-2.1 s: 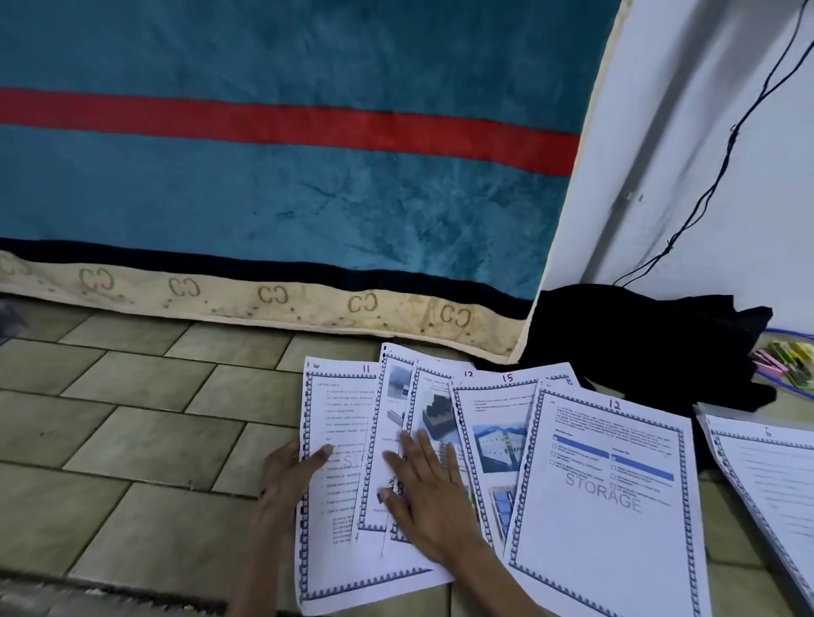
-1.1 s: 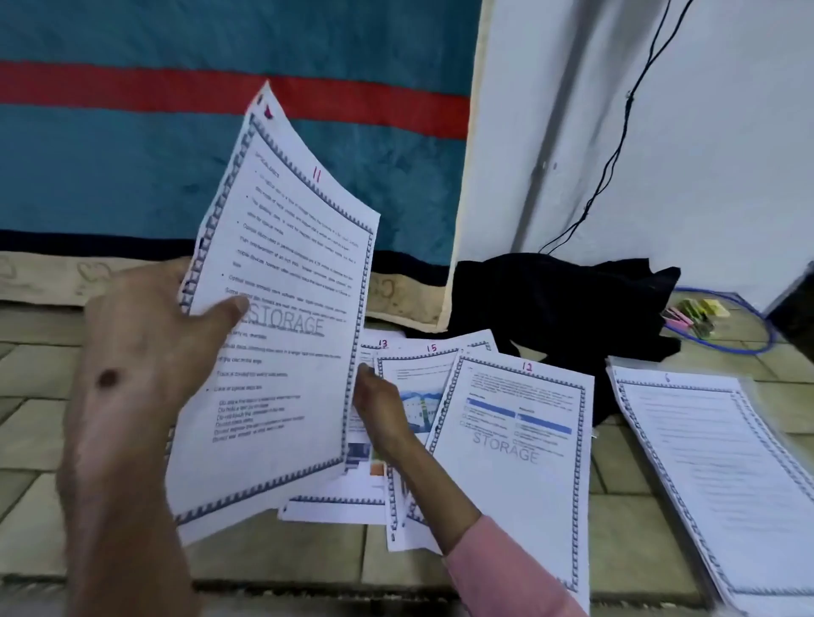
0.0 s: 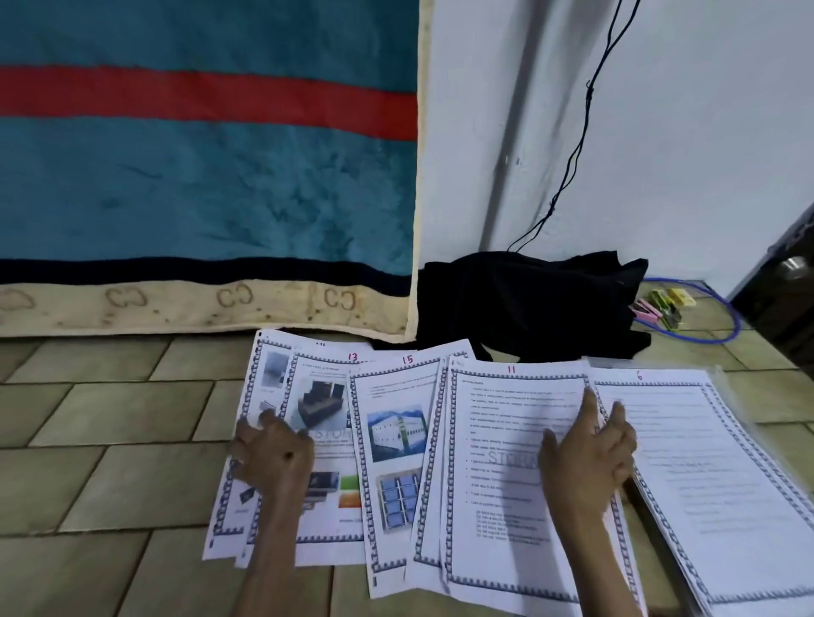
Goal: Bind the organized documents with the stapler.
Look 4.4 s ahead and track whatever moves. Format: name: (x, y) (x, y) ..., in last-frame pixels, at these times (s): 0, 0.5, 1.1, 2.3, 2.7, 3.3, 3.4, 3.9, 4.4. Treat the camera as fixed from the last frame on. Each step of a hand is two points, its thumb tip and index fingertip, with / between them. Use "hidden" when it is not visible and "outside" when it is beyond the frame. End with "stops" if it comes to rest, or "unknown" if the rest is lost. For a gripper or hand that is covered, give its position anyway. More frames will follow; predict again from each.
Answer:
printed sheet numbered 11: (524, 464) (524, 464) (524, 464) (537, 467) (534, 462) (529, 484) (500, 485) (475, 471) (498, 455)
printed sheet numbered 12: (430, 471) (430, 471) (430, 471) (430, 471) (430, 508) (477, 482) (437, 485) (382, 539) (395, 500)
printed sheet numbered 13: (324, 452) (310, 446) (250, 383) (338, 452) (333, 455) (411, 470) (409, 474) (378, 508) (406, 501)
left hand: (301, 434)/(268, 421) (267, 415)/(260, 417) (162, 343)/(167, 335) (272, 424)/(268, 416) (268, 426)/(266, 415) (344, 441)/(353, 428) (350, 448)/(361, 439) (407, 459)/(393, 430) (428, 433)/(437, 405)
right hand: (552, 439)/(589, 400) (355, 452)/(355, 470) (441, 419)/(468, 406) (442, 398)/(464, 431) (456, 426)/(453, 433) (500, 389)/(496, 402) (448, 405)/(443, 416) (427, 433)/(420, 422) (527, 448)/(527, 422)

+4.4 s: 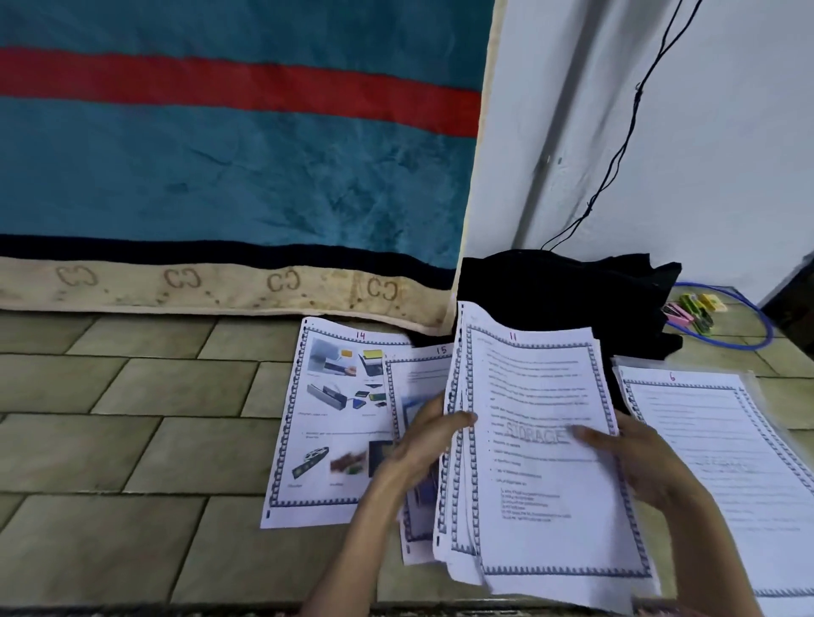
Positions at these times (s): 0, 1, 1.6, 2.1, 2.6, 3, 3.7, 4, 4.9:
printed sheet numbered 11: (539, 443) (590, 452) (590, 452) (614, 480) (466, 473) (453, 499) (475, 387) (466, 378) (460, 378)
printed sheet numbered 14: (341, 417) (339, 425) (392, 366) (474, 480) (387, 418) hidden hidden hidden hidden
printed sheet numbered 15: (415, 401) (415, 401) (415, 401) (415, 401) (415, 401) (472, 372) (542, 263) hidden hidden
left hand: (472, 418)/(479, 393) (288, 411)/(279, 413) (311, 357)/(309, 355) (397, 483)/(406, 474) (401, 449)/(384, 459) (423, 469)/(412, 448) (443, 383)/(429, 357) (432, 390)/(421, 379) (428, 436)/(401, 423)
right hand: (572, 436)/(565, 414) (390, 452)/(383, 412) (503, 423)/(542, 391) (598, 393)/(586, 399) (548, 444)/(569, 438) (497, 464)/(500, 459) (525, 380)/(543, 357) (501, 398)/(516, 380) (488, 425)/(503, 397)

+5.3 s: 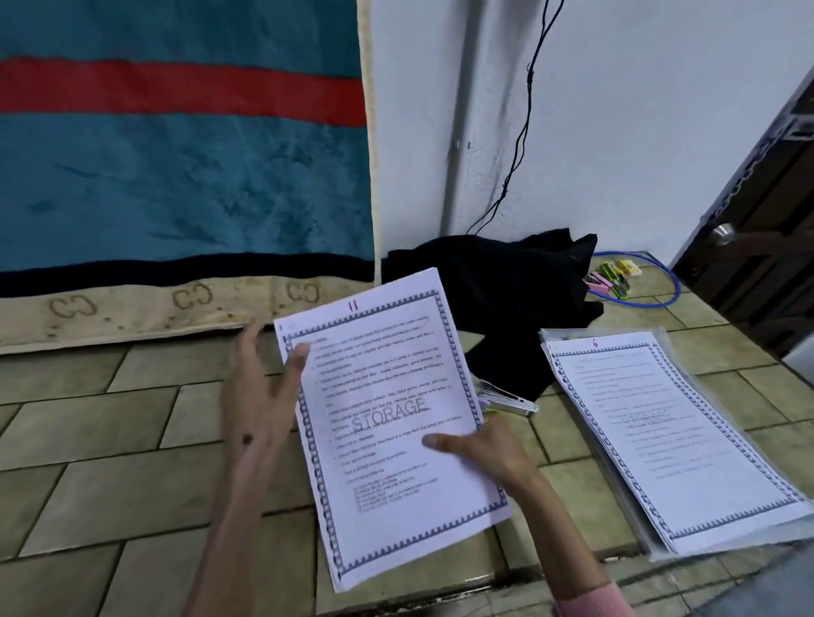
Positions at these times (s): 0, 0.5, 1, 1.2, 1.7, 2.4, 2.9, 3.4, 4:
printed sheet numbered 11: (389, 417) (402, 452) (412, 446) (407, 452) (402, 456) (401, 453) (411, 450) (385, 471) (404, 472)
small lilac stapler: (506, 399) (506, 399) (506, 399) (506, 399) (486, 402) (463, 352) (473, 353) (497, 395) (511, 407)
left hand: (314, 338)/(273, 315) (402, 318)/(399, 342) (423, 327)/(420, 345) (424, 330)/(419, 347) (404, 334)/(405, 345) (415, 329)/(417, 336) (394, 355)/(349, 303) (345, 423)/(335, 412) (445, 378)/(435, 363)
right hand: (426, 444)/(434, 426) (443, 427)/(441, 416) (439, 336)/(444, 306) (448, 344)/(436, 344) (466, 410)/(476, 378) (431, 352)/(435, 333) (448, 342)/(445, 340) (486, 395)/(496, 380) (592, 390)/(597, 369)

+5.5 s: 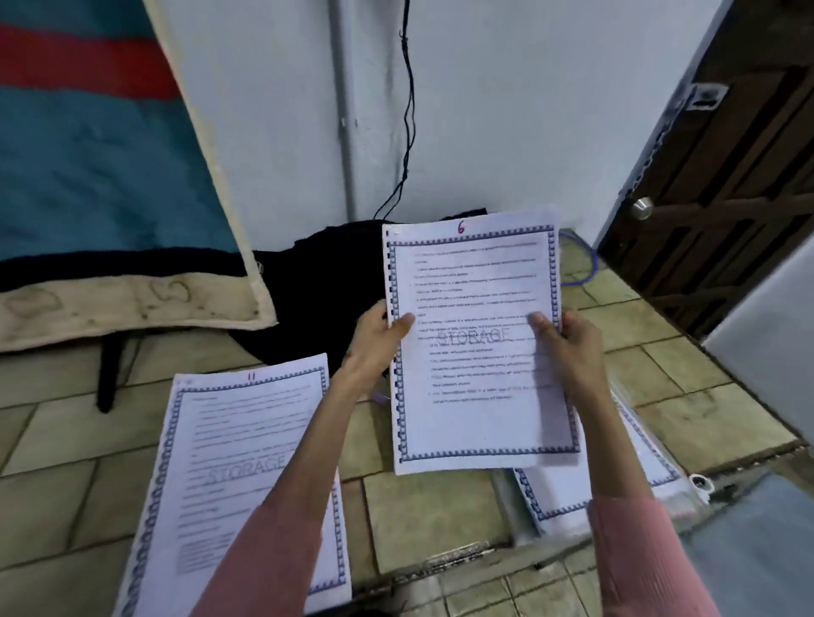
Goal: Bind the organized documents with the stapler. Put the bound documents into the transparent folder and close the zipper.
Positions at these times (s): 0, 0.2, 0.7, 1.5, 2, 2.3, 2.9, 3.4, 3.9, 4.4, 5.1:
paper set numbered 6: (476, 340) (336, 392) (251, 482) (247, 476) (247, 476) (247, 476) hidden hidden hidden hidden hidden
paper set numbered 1: (630, 452) (630, 452) (630, 452) (559, 405) (479, 356) (249, 450) (237, 485) (217, 336) (250, 357) (287, 446) (282, 447)
transparent giraffe zipper folder: (668, 502) (668, 502) (668, 502) (668, 502) (668, 502) (668, 502) (668, 502) (668, 502) (668, 502) (668, 502) (555, 405)
left hand: (410, 314)/(409, 300) (254, 349)/(247, 341) (180, 462)/(155, 450) (511, 420)/(506, 423) (417, 352)/(415, 326) (183, 447)/(175, 427) (209, 476)/(206, 459) (208, 371)/(183, 367) (235, 411)/(219, 401) (246, 468)/(218, 475) (508, 390)/(498, 390)
right hand: (530, 315)/(530, 312) (402, 355)/(401, 326) (304, 463)/(312, 429) (575, 385)/(576, 380) (539, 350)/(543, 338) (331, 407)/(336, 398) (305, 443)/(323, 415) (287, 356)/(289, 344) (301, 400)/(305, 387) (351, 435)/(353, 412) (553, 403)/(545, 397)

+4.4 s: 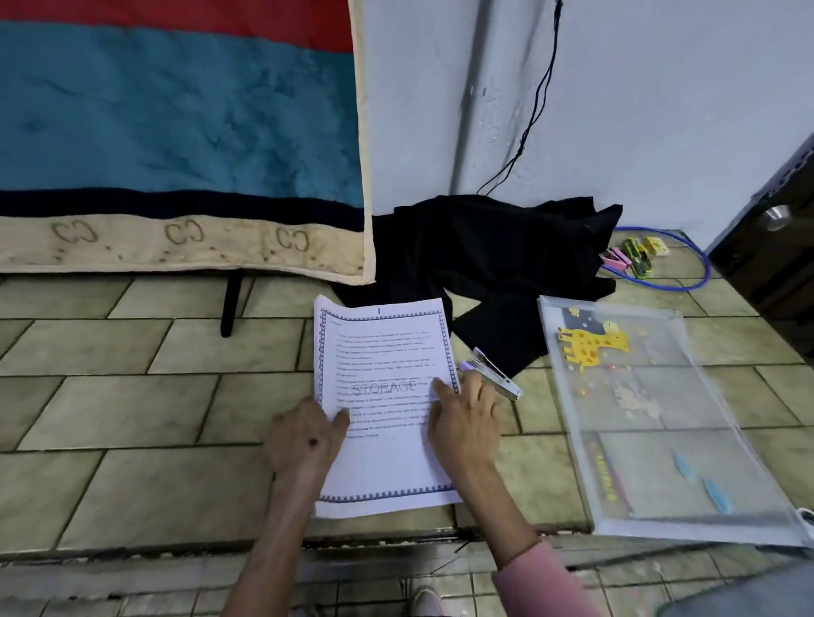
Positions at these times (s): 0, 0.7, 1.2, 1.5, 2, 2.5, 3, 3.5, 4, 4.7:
paper set numbered 1: (384, 394) (379, 395) (379, 395) (379, 395) (379, 395) (379, 395) (380, 395) (457, 329) (407, 374) (405, 373)
transparent giraffe zipper folder: (651, 407) (653, 407) (382, 336) (276, 396) (270, 394) (264, 397) (251, 399) (254, 413) (268, 413) (262, 405)
left hand: (344, 407)/(316, 409) (603, 383)/(587, 382) (311, 323)/(322, 321) (226, 359)/(207, 334) (375, 341)/(347, 370) (346, 352)/(349, 347) (339, 357)/(340, 344) (336, 369)/(337, 346) (352, 351)/(349, 332) (341, 351)/(343, 329)
right hand: (439, 397)/(440, 377) (654, 405)/(640, 398) (488, 348)/(470, 351) (368, 384)/(356, 384) (376, 378)/(348, 385) (456, 392)/(468, 393) (420, 399)/(421, 387) (489, 359)/(491, 342) (445, 398)/(442, 383) (444, 397)/(440, 382)

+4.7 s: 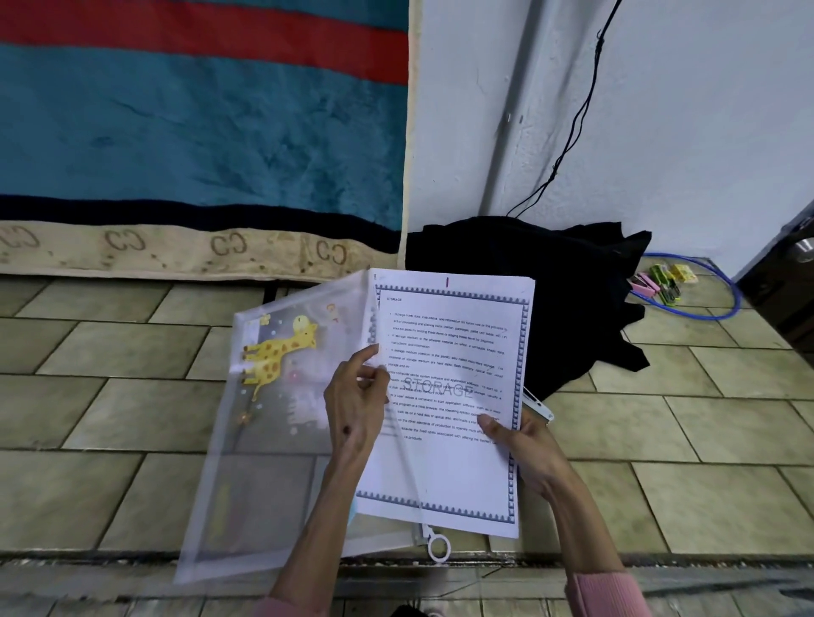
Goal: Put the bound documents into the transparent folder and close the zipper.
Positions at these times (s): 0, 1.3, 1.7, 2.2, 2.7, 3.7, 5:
paper set numbered 1: (440, 392) (385, 410) (372, 429) (384, 339) (395, 338) (389, 325) (379, 412)
transparent giraffe zipper folder: (303, 417) (337, 422) (377, 439) (387, 334) (395, 336) (400, 324) (380, 412)
left hand: (378, 367)/(382, 346) (263, 379)/(244, 390) (264, 382)/(260, 408) (284, 303)/(267, 299) (285, 301)/(279, 299) (561, 255)/(548, 243) (278, 401)/(274, 383)
right hand: (478, 418)/(473, 402) (459, 377)/(420, 402) (418, 427)/(419, 424) (402, 322)/(426, 293) (599, 288)/(589, 271) (565, 277)/(557, 271) (467, 407)/(476, 396)

